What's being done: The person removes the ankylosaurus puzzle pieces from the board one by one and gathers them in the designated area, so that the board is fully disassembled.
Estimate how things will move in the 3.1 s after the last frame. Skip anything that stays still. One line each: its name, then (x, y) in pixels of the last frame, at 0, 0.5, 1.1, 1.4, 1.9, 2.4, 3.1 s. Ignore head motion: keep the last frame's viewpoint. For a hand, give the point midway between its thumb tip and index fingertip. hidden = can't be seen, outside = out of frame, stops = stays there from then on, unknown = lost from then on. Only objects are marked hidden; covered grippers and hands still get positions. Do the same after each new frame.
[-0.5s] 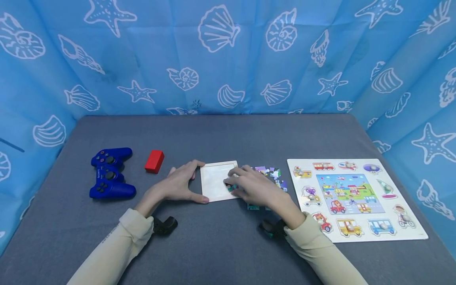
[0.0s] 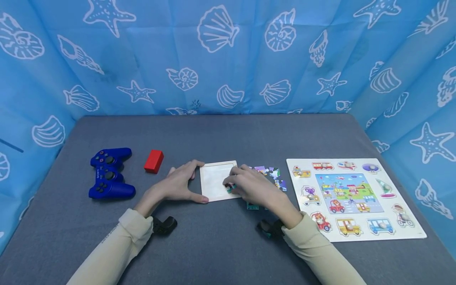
teal and red jigsaw piece: (230, 187) (230, 188) (230, 187) (233, 189) (252, 190) (282, 198) (285, 204)
right hand: (232, 189) (232, 190) (231, 187) (235, 189) (254, 193) (280, 198) (286, 203)

